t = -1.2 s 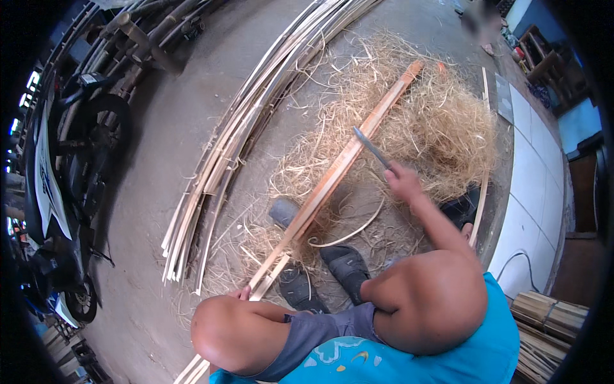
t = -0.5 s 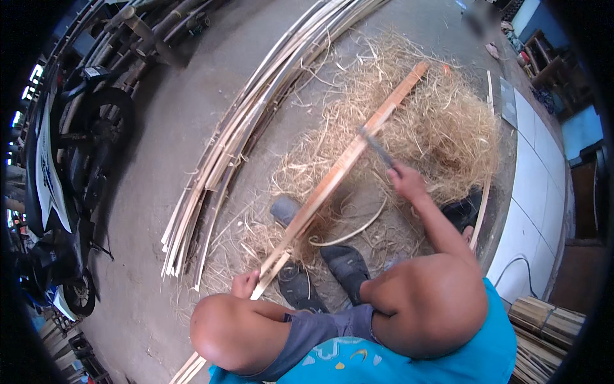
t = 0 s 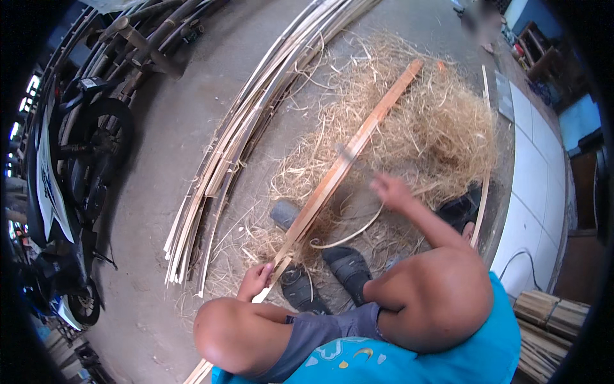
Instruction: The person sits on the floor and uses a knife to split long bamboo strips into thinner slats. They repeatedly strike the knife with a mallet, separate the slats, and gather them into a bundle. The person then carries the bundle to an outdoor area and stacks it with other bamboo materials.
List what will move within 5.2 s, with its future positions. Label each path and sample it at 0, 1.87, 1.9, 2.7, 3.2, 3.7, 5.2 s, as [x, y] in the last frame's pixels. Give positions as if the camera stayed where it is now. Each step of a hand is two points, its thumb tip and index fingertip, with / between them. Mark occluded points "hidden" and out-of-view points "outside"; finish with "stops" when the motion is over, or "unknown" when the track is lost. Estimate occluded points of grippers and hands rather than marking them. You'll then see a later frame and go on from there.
knife with long dark blade: [361, 166] [334, 199] [360, 174] [317, 224] [332, 207] [363, 177] [369, 223]
bunch of long flat bamboo slats: [280, 257] [282, 272] [282, 271] [289, 246] [278, 265] [233, 329] [205, 289]
left hand: [270, 264]/[272, 277] [281, 267]/[282, 277] [276, 273]/[277, 283] [285, 250]/[285, 264] [276, 270]/[279, 283] [235, 312]/[233, 308] [190, 300]/[200, 299]
right hand: [376, 187]/[377, 174] [375, 186]/[377, 181] [381, 180]/[385, 177] [352, 227]/[350, 214] [364, 205]/[365, 194] [376, 202]/[378, 188] [416, 293]/[407, 267]

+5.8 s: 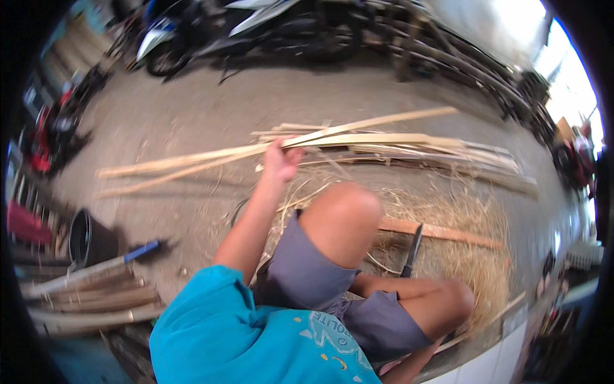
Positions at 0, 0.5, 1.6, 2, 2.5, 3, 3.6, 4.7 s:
bunch of long flat bamboo slats: [286, 144] [351, 162] [375, 228] [382, 234] [404, 243] [410, 252] [422, 269] [431, 268]
left hand: [281, 138]/[294, 138] [371, 151]/[386, 154] [303, 215]/[305, 217] [333, 226]/[329, 234] [382, 234]/[382, 244] [357, 227]/[356, 216] [360, 261]/[351, 261] [359, 256]/[351, 256]
right hand: [451, 312]/[450, 307] [488, 276]/[488, 264] [459, 223]/[446, 214] [459, 232]/[447, 222] [462, 241]/[449, 232] [478, 254]/[467, 245] [497, 270]/[491, 257] [488, 276]/[484, 273]

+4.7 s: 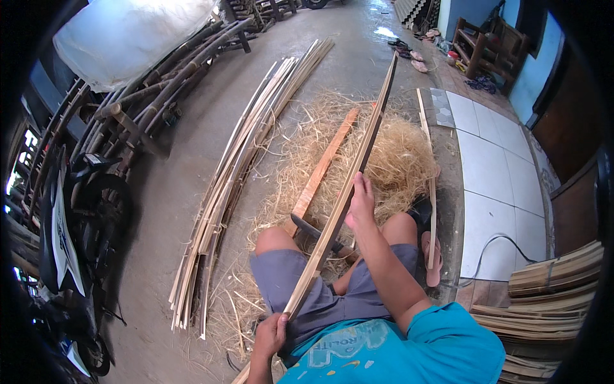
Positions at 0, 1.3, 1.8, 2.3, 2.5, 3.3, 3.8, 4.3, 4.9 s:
bunch of long flat bamboo slats: [321, 250] [277, 249] [242, 250] [239, 235] [250, 240] [261, 246] [275, 226] [283, 219] [298, 237]
left hand: [285, 316]/[286, 318] [271, 280]/[246, 267] [239, 304]/[195, 267] [229, 292]/[210, 277] [227, 295]/[217, 287] [255, 305]/[230, 300] [269, 304]/[243, 296] [266, 303]/[242, 287] [276, 305]/[262, 297]
right hand: [359, 175]/[355, 177] [342, 187]/[290, 191] outside unknown

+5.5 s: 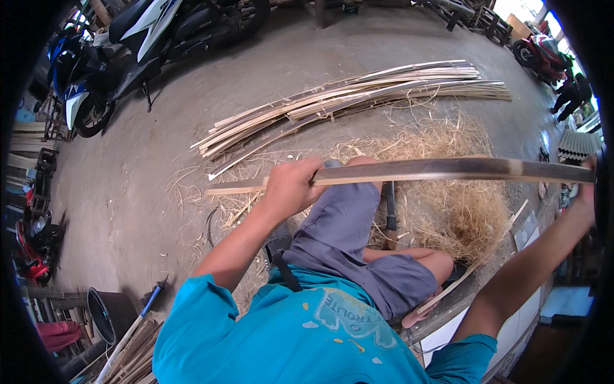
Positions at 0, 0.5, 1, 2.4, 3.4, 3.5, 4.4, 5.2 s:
bunch of long flat bamboo slats: [413, 170] [429, 70] [433, 66] [389, 216] [354, 209] [358, 208] [393, 208] [394, 211]
left hand: [337, 185]/[320, 171] [399, 111]/[383, 114] [349, 128]/[340, 115] [346, 230]/[333, 227] [342, 223]/[332, 210] [332, 212]/[322, 199] [330, 231]/[313, 224] [350, 232]/[334, 228]

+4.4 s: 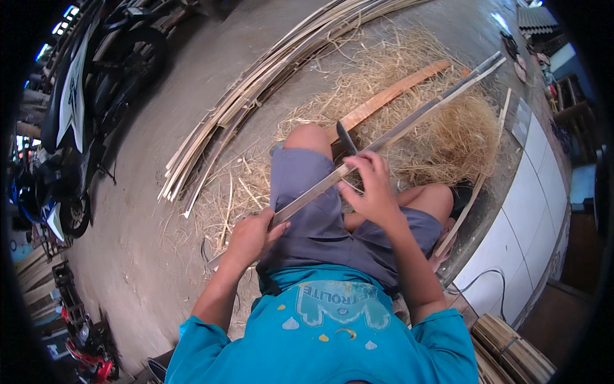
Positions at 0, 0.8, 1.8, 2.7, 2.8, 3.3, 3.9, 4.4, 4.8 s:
bunch of long flat bamboo slats: [343, 171] [353, 170] [359, 161] [356, 171] [355, 174] [363, 183] [369, 170] [371, 173] [376, 174]
left hand: [288, 225]/[270, 224] [311, 216]/[296, 217] [305, 217]/[289, 219] [295, 211]/[291, 202] [308, 206]/[306, 200] [353, 198]/[350, 211] [345, 191]/[345, 206] stops
right hand: [341, 182]/[349, 166] [326, 200]/[327, 195] [397, 157]/[395, 156] [379, 138]/[373, 155] [376, 141]/[370, 159] [380, 152]/[371, 163] [467, 200]/[463, 198] [419, 166]/[419, 163] [471, 164]/[470, 164]

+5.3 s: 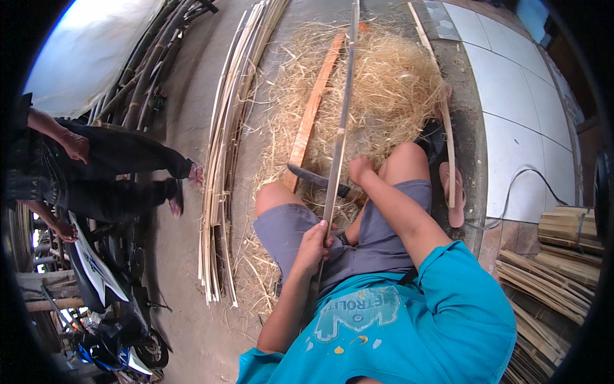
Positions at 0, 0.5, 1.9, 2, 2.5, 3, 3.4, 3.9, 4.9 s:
bunch of long flat bamboo slats: [331, 197] [332, 197] [333, 200] [335, 197] [334, 198] [334, 207] [336, 209] [344, 208] [347, 202]
thin flexible bamboo tie strip: hidden hidden hidden [370, 140] [358, 213] [322, 232] [351, 228] [344, 229] [351, 223]
left hand: [324, 220]/[335, 228] [326, 221]/[337, 228] [328, 220]/[339, 227] [328, 220]/[340, 226] [326, 220]/[337, 222] [337, 226]/[342, 230] [333, 222]/[337, 235] [345, 218]/[353, 229] [349, 214]/[357, 225]
right hand: [355, 167]/[356, 165] [405, 98]/[407, 96] [356, 182]/[356, 181] [378, 161]/[376, 162] [357, 200]/[353, 202] [320, 236]/[320, 221] [351, 219]/[347, 221] [342, 237]/[349, 236] [356, 222]/[360, 226]

